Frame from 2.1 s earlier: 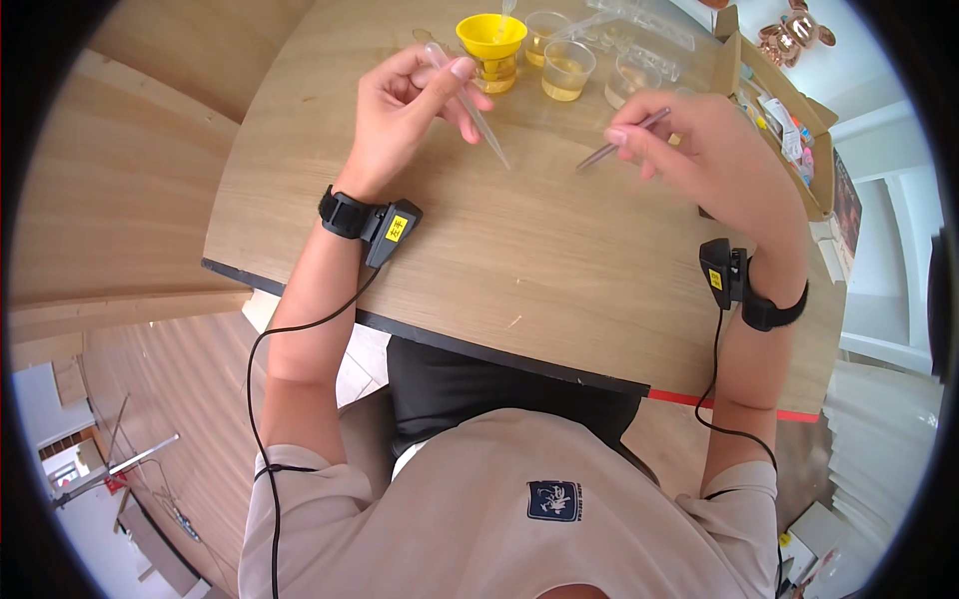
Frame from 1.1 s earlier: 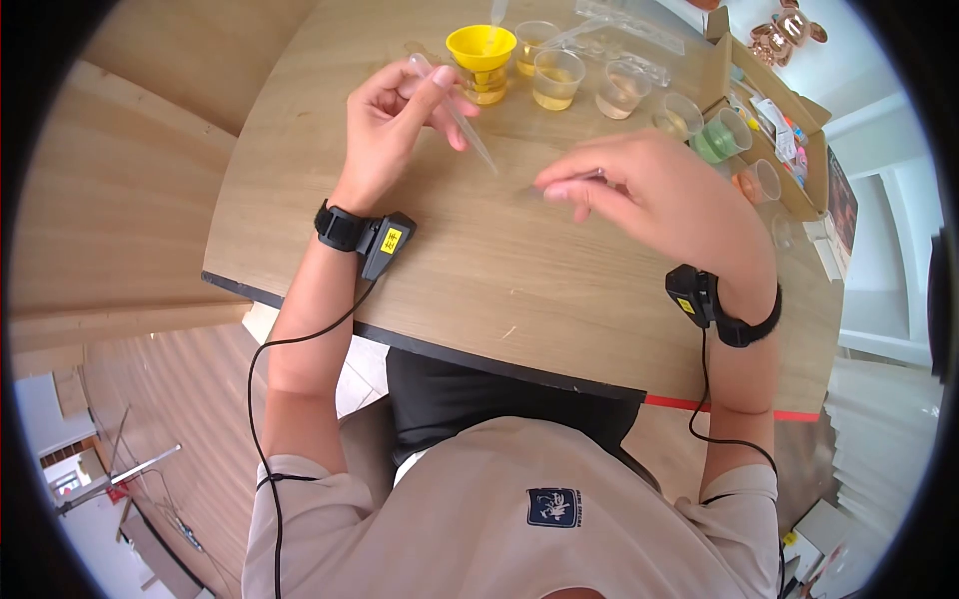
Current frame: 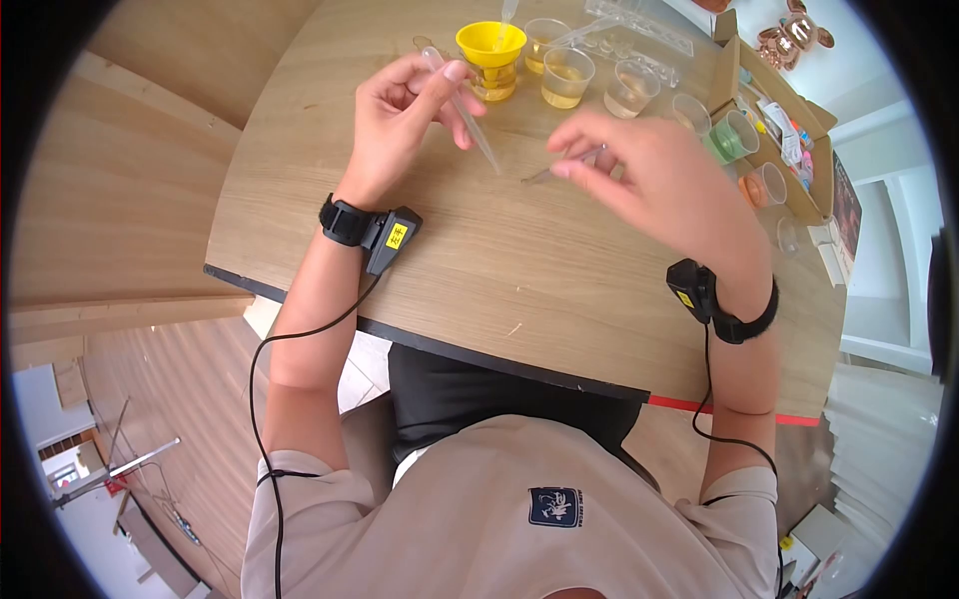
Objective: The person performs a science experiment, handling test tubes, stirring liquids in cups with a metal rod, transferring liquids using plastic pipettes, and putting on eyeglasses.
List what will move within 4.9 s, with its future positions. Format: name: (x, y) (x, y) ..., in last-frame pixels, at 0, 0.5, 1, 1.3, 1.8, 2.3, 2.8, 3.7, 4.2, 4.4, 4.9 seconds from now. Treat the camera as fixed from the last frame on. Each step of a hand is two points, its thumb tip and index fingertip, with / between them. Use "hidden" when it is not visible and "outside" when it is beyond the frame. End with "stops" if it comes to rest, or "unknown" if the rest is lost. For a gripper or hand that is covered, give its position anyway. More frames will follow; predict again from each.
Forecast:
clear plastic pipette: (462, 109) (461, 110) (468, 110) (467, 110) (469, 111) (471, 114) (476, 113) (531, 101) (522, 173) (516, 104) (491, 152)
metal stirring rod: (565, 165) (588, 160) (593, 153) (607, 165) (574, 169) (597, 181) (628, 167) (790, 296) (787, 285) (784, 289) (767, 278)
left hand: (453, 66)/(471, 74) (456, 69)/(474, 75) (456, 71)/(475, 79) (458, 71)/(475, 81) (460, 71)/(476, 82) (464, 73)/(479, 86) (464, 77)/(482, 82) (533, 66)/(530, 65) (522, 127)/(512, 121) (522, 80)/(511, 76) (502, 122)/(487, 119)
right hand: (572, 165)/(574, 157) (585, 165)/(595, 157) (590, 158)/(603, 152) (606, 169)/(616, 160) (576, 188)/(581, 180) (597, 180)/(611, 175) (632, 170)/(639, 159) (795, 298)/(797, 284) (789, 287)/(795, 277) (784, 294)/(790, 284) (773, 275)/(780, 267)

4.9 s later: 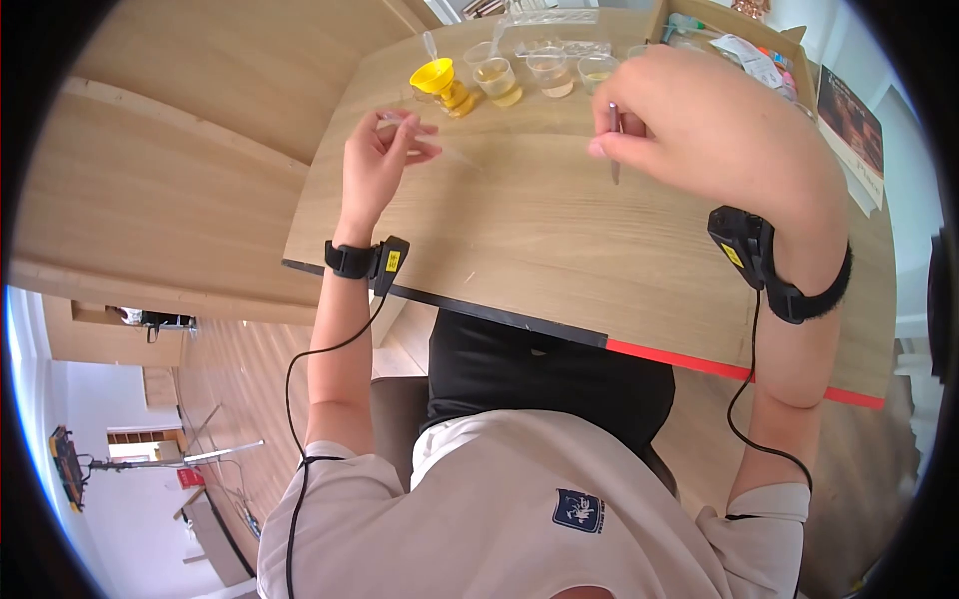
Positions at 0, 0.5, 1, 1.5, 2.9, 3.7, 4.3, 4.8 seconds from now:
clear plastic pipette: (421, 142) (429, 119) (419, 102) (427, 107) (459, 141) (439, 98) stops
left hand: (416, 121)/(417, 123) (418, 102)/(419, 105) (415, 91)/(416, 95) (427, 98)/(425, 101) (457, 113)/(450, 117) (440, 87)/(434, 92) stops

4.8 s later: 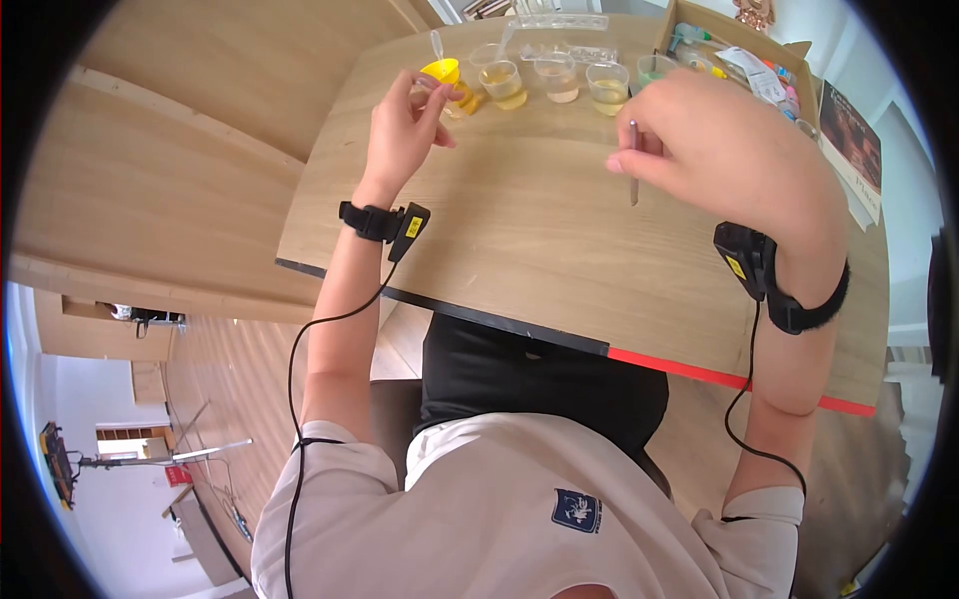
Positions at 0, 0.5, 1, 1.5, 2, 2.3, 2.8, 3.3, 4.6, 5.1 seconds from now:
clear plastic pipette: (444, 97) (438, 95) (432, 93) (431, 88) (433, 98) (423, 93) (442, 98) (440, 96) (422, 102) (369, 116)
metal stirring rod: (634, 162) (637, 160) (635, 159) (638, 157) (639, 154) (640, 157) (640, 159) (640, 160) (559, 106) (507, 117)
left hand: (446, 88)/(440, 89) (440, 86)/(439, 89) (440, 88)/(436, 90) (439, 84)/(435, 90) (441, 94)/(440, 101) (427, 88)/(423, 92) (443, 92)/(443, 95) (442, 92)/(440, 95) (396, 77)/(406, 83) (337, 93)/(361, 91)
right hand: (624, 152)/(652, 142) (629, 151)/(656, 141) (628, 149)/(655, 139) (631, 145)/(660, 133) (631, 145)/(660, 133) (632, 144)/(662, 135) (632, 145)/(660, 134) (631, 146)/(662, 137) (572, 121)/(569, 108) (509, 125)/(511, 117)

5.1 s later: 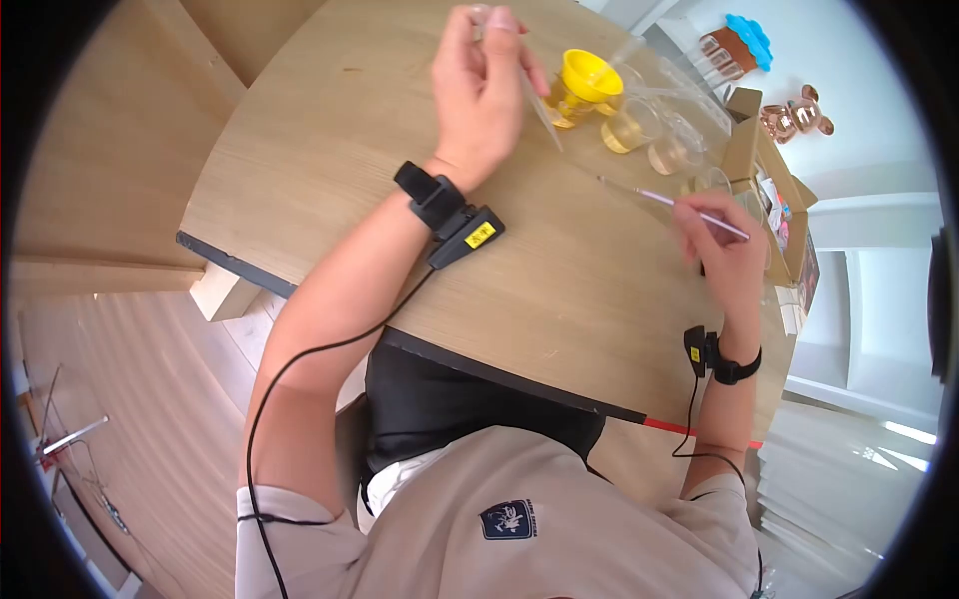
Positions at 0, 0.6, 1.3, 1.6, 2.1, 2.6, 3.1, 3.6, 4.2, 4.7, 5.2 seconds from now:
clear plastic pipette: (524, 82) (539, 95) (581, 113) (594, 119) (591, 124) (589, 121) (582, 115) (586, 119) (585, 124) stops
metal stirring rod: (674, 205) (647, 157) (708, 186) (729, 196) (724, 195) (713, 192) (695, 194) (684, 194) (700, 204) stops
left hand: (509, 13)/(522, 32) (541, 37)/(549, 49) (578, 59)/(580, 69) (592, 77)/(590, 81) (589, 78)/(591, 85) (578, 62)/(589, 95) (574, 62)/(584, 92) (586, 72)/(588, 89) (591, 81)/(589, 91) stops
right hand: (677, 219)/(675, 206) (651, 159)/(647, 148) (710, 189)/(701, 175) (734, 202)/(728, 181) (729, 200)/(738, 196) (718, 199)/(719, 195) (703, 199)/(704, 191) (693, 197)/(692, 189) (712, 208)/(709, 202) (721, 216)/(718, 210) (718, 211)/(714, 208)

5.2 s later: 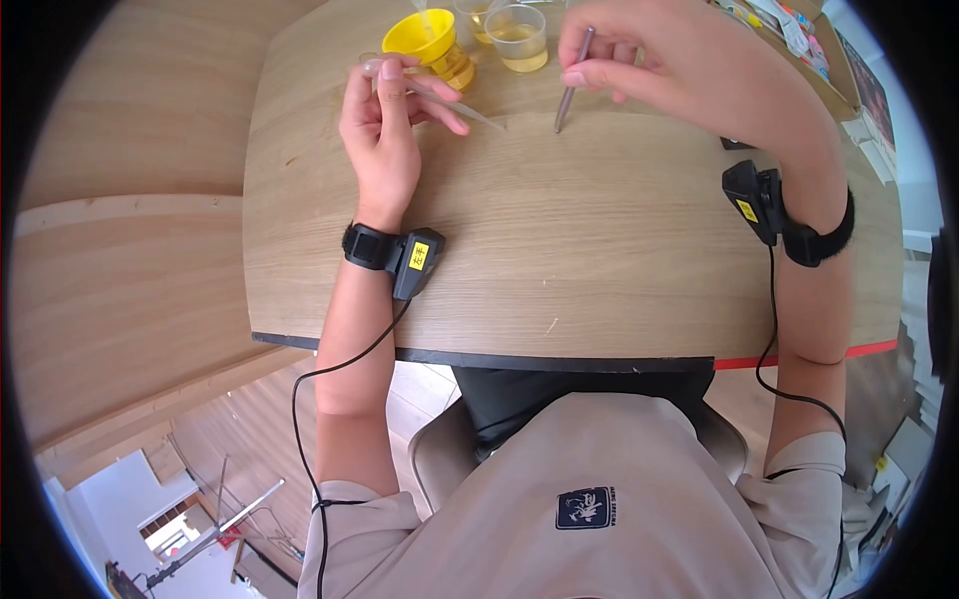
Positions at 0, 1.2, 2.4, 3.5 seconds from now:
clear plastic pipette: (433, 97) (431, 92) (413, 89) (434, 94)
metal stirring rod: (574, 79) (578, 79) (557, 73) (556, 62)
left hand: (387, 66)/(415, 64) (388, 67)/(418, 55) (369, 66)/(398, 53) (401, 67)/(427, 58)
right hand: (582, 75)/(601, 71) (588, 78)/(604, 71) (561, 83)/(568, 76) (563, 59)/(573, 57)

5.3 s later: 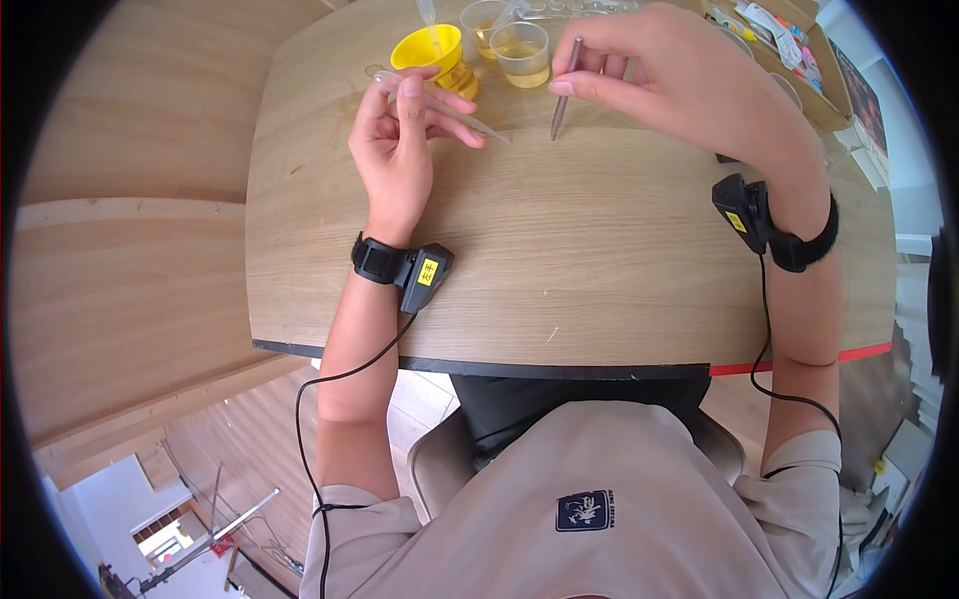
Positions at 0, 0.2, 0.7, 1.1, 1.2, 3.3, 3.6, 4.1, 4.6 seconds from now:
clear plastic pipette: hidden (441, 108) (434, 112) (447, 102) (441, 101) (491, 89) (477, 90) (465, 89) (455, 100)
metal stirring rod: (566, 88) (567, 89) (568, 86) (609, 81) (623, 78) (780, 119) (785, 127) (800, 132) (824, 153)
right hand: (570, 83)/(602, 84) (569, 82)/(604, 82) (573, 83)/(605, 83) (620, 73)/(640, 71) (637, 66)/(657, 67) (858, 143)/(834, 134) (850, 145)/(825, 136) (852, 145)/(825, 130) (862, 130)/(829, 120)

